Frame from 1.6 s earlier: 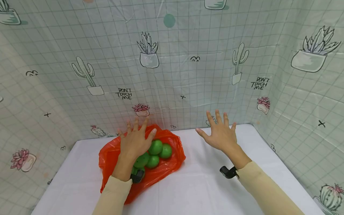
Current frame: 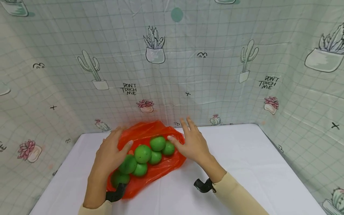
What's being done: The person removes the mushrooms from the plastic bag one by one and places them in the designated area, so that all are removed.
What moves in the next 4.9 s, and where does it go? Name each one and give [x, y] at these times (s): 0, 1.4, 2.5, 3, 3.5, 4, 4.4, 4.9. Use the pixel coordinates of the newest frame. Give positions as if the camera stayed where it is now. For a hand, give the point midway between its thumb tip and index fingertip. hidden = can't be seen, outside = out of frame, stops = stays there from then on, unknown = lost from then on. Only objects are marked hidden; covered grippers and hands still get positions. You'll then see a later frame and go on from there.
green toy mushroom with white stem: [157, 143] [157, 143] [158, 142] [158, 142] [158, 142] [158, 142] [159, 140] [163, 136]
left hand: [132, 134] [122, 151] [117, 150] stops
right hand: [176, 127] [158, 143] [160, 140] [160, 140] [160, 139] [161, 139] [162, 137] [166, 134]

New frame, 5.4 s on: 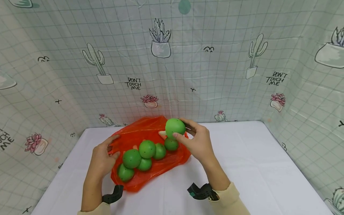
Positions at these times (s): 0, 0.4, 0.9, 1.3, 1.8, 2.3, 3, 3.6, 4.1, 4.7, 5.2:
green toy mushroom with white stem: [175, 128] [183, 123] [194, 118] [200, 117] [199, 123] [197, 129] [196, 136] [197, 138] stops
right hand: [178, 126] [187, 121] [198, 117] [204, 117] [202, 123] [200, 128] [199, 136] [200, 138] [201, 130] [189, 124] [175, 129]

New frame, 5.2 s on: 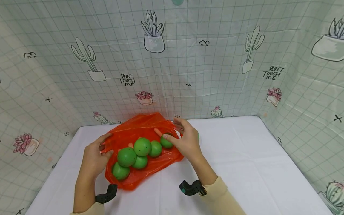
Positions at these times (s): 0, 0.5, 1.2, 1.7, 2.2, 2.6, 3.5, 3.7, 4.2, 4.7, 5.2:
green toy mushroom with white stem: [142, 146] [142, 146] [142, 146] [142, 146] [142, 146] [142, 146] [142, 146] [142, 146] [144, 144] [147, 139] [150, 135]
right hand: [170, 126] [162, 133] [151, 143] [150, 145] [149, 145] [148, 145] [147, 145] [147, 145] [148, 142] [152, 138] [155, 134]

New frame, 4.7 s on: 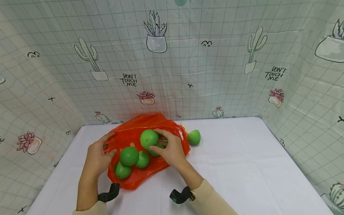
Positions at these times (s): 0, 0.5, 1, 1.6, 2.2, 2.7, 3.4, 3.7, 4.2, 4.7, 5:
green toy mushroom with white stem: [149, 139] [152, 135] [160, 128] [179, 117] [192, 113] [202, 114] [205, 120] [206, 123] [209, 129] [209, 134] [208, 134]
right hand: [154, 138] [157, 134] [165, 128] [183, 117] [197, 114] [205, 115] [209, 121] [210, 123] [211, 130] [211, 135] [211, 135]

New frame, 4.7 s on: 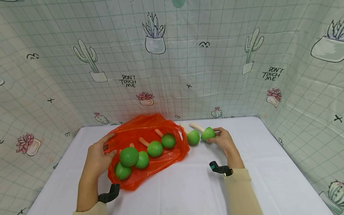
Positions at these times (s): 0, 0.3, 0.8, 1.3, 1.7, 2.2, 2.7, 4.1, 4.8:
right hand: [210, 135] [210, 135] [209, 135] [210, 133] [212, 129] [214, 123] [205, 119] [161, 133] [136, 150]

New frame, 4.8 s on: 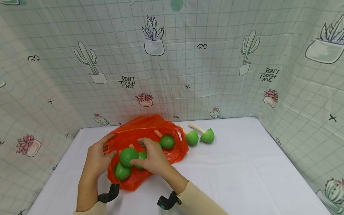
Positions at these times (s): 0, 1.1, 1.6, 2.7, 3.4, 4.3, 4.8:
green toy mushroom with white stem: [129, 157] [128, 156] [130, 153] [152, 136] [177, 123] [207, 115] [216, 118]
right hand: [136, 150] [131, 153] [133, 150] [156, 134] [182, 122] [212, 114] [220, 117]

